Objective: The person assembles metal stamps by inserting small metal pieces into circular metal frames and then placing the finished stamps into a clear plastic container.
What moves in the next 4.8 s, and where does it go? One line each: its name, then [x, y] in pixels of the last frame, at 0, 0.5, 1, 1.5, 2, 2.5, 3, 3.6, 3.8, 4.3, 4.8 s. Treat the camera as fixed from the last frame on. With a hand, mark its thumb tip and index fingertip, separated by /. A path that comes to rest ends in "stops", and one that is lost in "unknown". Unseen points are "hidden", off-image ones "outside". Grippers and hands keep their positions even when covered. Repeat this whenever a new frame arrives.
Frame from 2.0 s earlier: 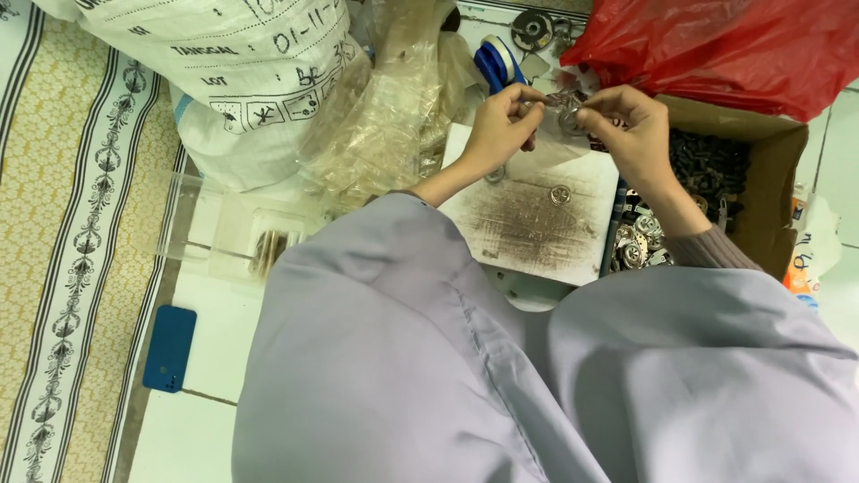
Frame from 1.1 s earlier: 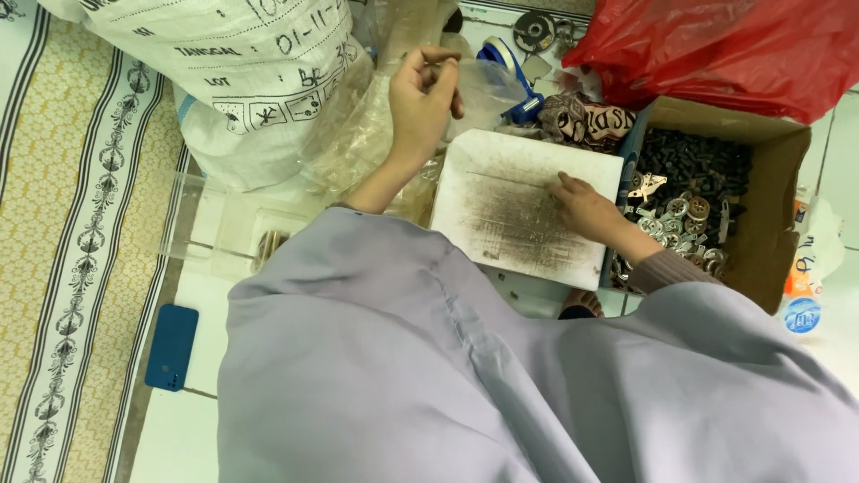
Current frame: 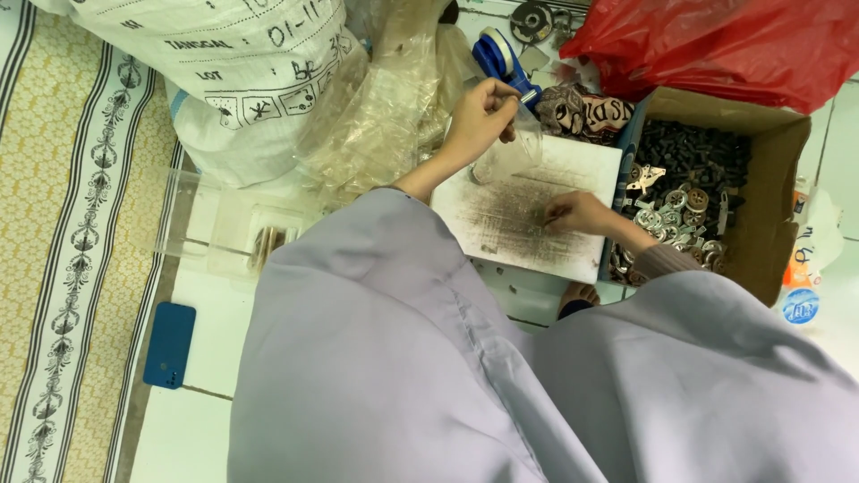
small clear plastic bag: [510, 150] [524, 133] [533, 134] [566, 78] [587, 52] [588, 58] [562, 63] [550, 69] [535, 83] [548, 94] [538, 76]
round metal disc: [548, 215] [580, 126] hidden hidden hidden hidden hidden hidden hidden hidden hidden
left hand: [516, 101]/[520, 100] [519, 101]/[524, 97] [536, 100]/[538, 97] [536, 73]/[543, 62] [494, 54]/[476, 18] [536, 126]/[537, 107] [534, 123]/[536, 102] [541, 161]/[538, 114] [537, 168]/[535, 117] [533, 142]/[529, 130] [532, 138]/[538, 131]
right hand: [546, 229]/[544, 224] [585, 124]/[600, 124] [548, 116]/[552, 104] [513, 159]/[533, 105] [571, 98]/[552, 100] [564, 116]/[560, 95] [555, 126]/[554, 101] [552, 130]/[556, 121] [559, 126]/[563, 112] [569, 110]/[574, 98] [564, 140]/[556, 122]

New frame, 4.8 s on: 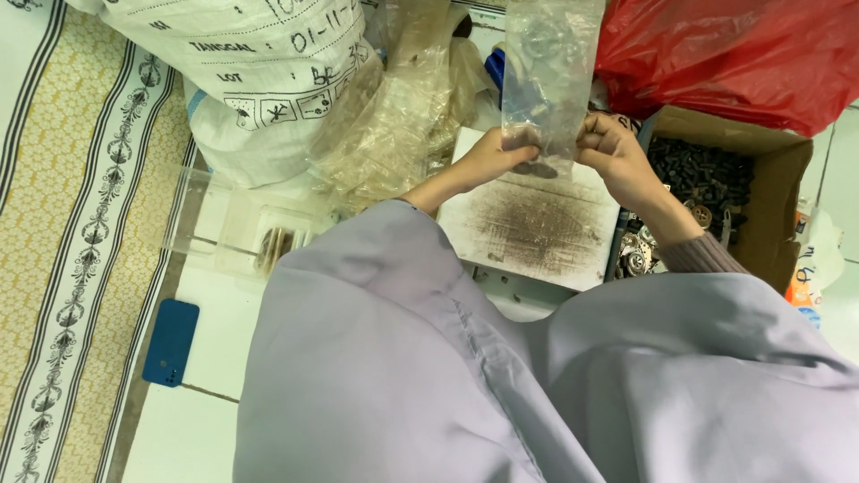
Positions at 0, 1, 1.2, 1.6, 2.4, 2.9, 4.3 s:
small clear plastic bag: [549, 91] [551, 131] [562, 129] [553, 143] [545, 143] [540, 158] [539, 164]
left hand: [540, 151]/[546, 144] [536, 121]/[547, 117] [544, 136]/[555, 131] [532, 116]/[544, 105] [520, 115]/[532, 111] [518, 130]/[527, 119] [521, 145]/[534, 134]
right hand: [572, 154]/[565, 136] [584, 134]/[580, 127] [577, 134]/[573, 127] [597, 121]/[585, 122] [550, 150]/[551, 128] [577, 143]/[575, 141] [577, 150]/[573, 141]

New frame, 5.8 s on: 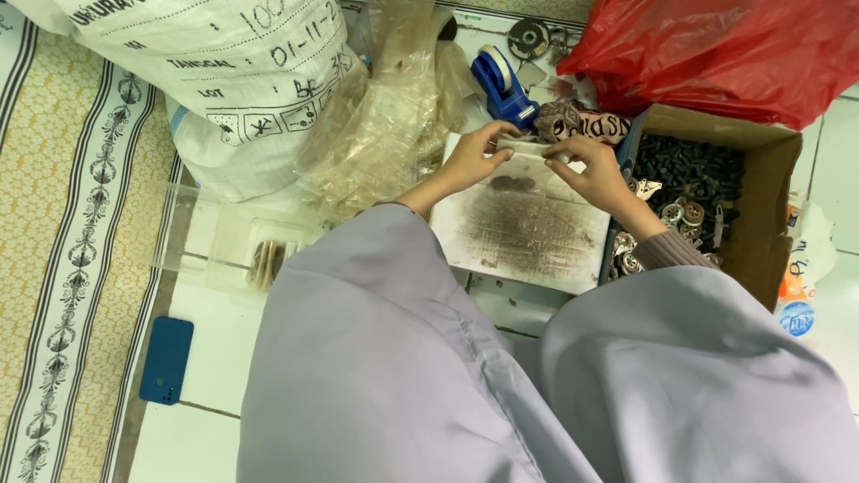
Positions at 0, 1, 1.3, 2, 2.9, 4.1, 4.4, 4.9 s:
small clear plastic bag: [523, 168] [526, 177] [528, 168] [557, 140] [546, 147] [554, 154] [554, 155] [541, 164]
left hand: [512, 149]/[522, 128] [512, 172]/[518, 152] [514, 165]/[513, 155] [539, 134]/[563, 108] [539, 109]/[557, 121] [540, 144]/[563, 146] [542, 145]/[566, 149] [541, 132]/[559, 138]
right hand: [550, 161]/[544, 151] [553, 175]/[548, 151] [551, 167]/[550, 156] [593, 128]/[585, 123] [595, 120]/[580, 117] [591, 114]/[586, 102] [594, 131]/[572, 129] [588, 142]/[561, 151]

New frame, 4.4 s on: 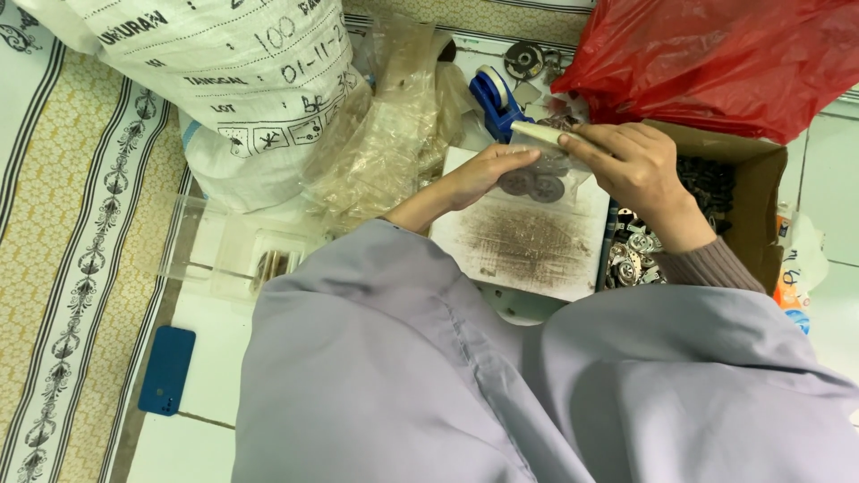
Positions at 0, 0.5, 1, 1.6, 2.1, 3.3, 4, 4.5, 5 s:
small clear plastic bag: [548, 164] [536, 173] [540, 161] [530, 171] [532, 159] [532, 162] [537, 168] [534, 164] [530, 154]
left hand: [536, 155]/[559, 159] [535, 143]/[552, 149] [541, 137]/[550, 156] [522, 142]/[534, 146] [529, 136]/[538, 136] [527, 151]/[531, 146] [538, 165]/[535, 150] [536, 156]/[532, 151] [529, 146]/[533, 128]
right hand: [584, 141]/[563, 140] [579, 152]/[554, 160] [568, 145]/[564, 130] [572, 148]/[554, 147] [573, 147]/[565, 107] [566, 162]/[551, 141] [560, 151]/[551, 154] [546, 160]/[548, 153] [578, 138]/[555, 120]

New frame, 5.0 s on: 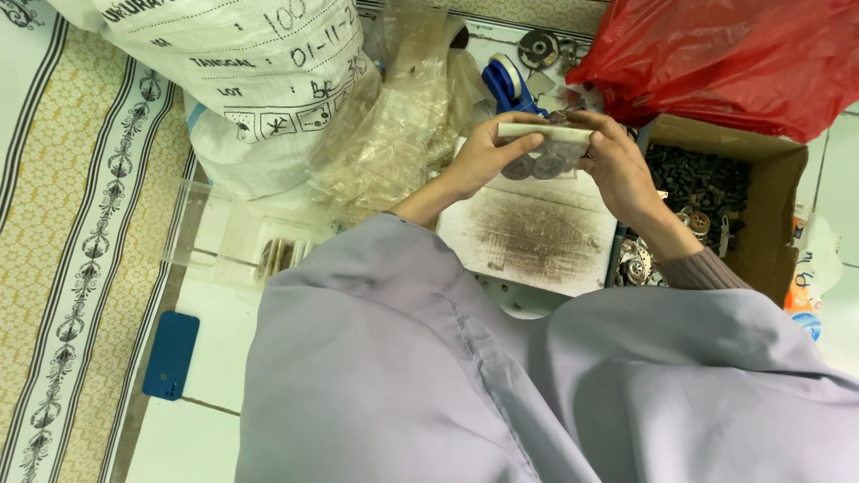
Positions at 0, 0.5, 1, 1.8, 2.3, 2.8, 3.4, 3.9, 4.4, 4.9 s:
small clear plastic bag: [542, 149] [542, 157] [532, 139] [473, 115] [479, 114] [487, 112] [494, 115] [494, 117] [499, 115] [511, 112]
strip of clear tape: hidden hidden hidden hidden [529, 105] [538, 124] [541, 130] [549, 130] [551, 89] [510, 97]
left hand: [542, 140]/[547, 121] [543, 151]/[542, 141] [530, 121]/[532, 115] [468, 99]/[468, 101] [475, 98]/[475, 98] [483, 97]/[481, 97] [489, 99]/[489, 99] [490, 100]/[489, 99] [490, 97]/[489, 99] [498, 97]/[507, 98]
right hand: [594, 133]/[570, 114] [573, 152]/[557, 143] [567, 120]/[555, 131] [524, 120]/[531, 117] [531, 108]/[538, 114] [540, 134]/[544, 141] [535, 140]/[539, 144] [546, 144]/[545, 147] [562, 91]/[560, 87] [511, 113]/[514, 104]

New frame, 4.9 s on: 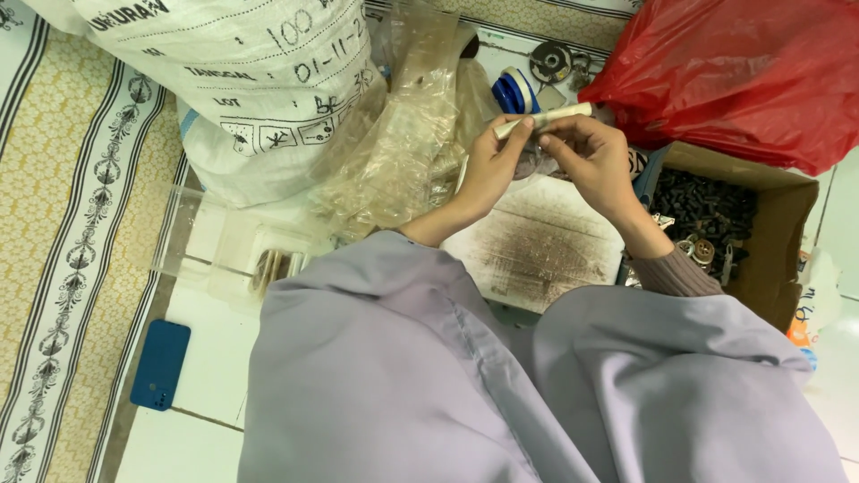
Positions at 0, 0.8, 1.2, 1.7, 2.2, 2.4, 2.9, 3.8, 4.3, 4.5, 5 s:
small clear plastic bag: [540, 140] [538, 138] [538, 137] [539, 134] [544, 138] [541, 141] [544, 147] [529, 146] [411, 160] [338, 178] [246, 237]
strip of clear tape: [540, 123] [536, 125] [538, 125] [541, 127] [543, 126] [539, 126] [545, 131] [532, 128] [411, 150] [337, 170] [245, 232]
left hand: [529, 124]/[537, 124] [525, 129]/[537, 129] [529, 131]/[542, 133] [528, 135]/[543, 139] [532, 129]/[548, 134] [523, 125]/[536, 130] [529, 127]/[526, 137] [516, 128]/[517, 126] [415, 163]/[409, 156] [336, 179]/[333, 178] [236, 242]/[234, 234]
right hand: [540, 140]/[544, 131] [539, 129]/[540, 129] [539, 127]/[541, 129] [537, 127]/[542, 135] [547, 125]/[568, 157] [541, 139]/[569, 163] [562, 133]/[569, 116] [542, 135]/[541, 124] [412, 161]/[404, 149] [340, 177]/[331, 166] [259, 234]/[253, 229]

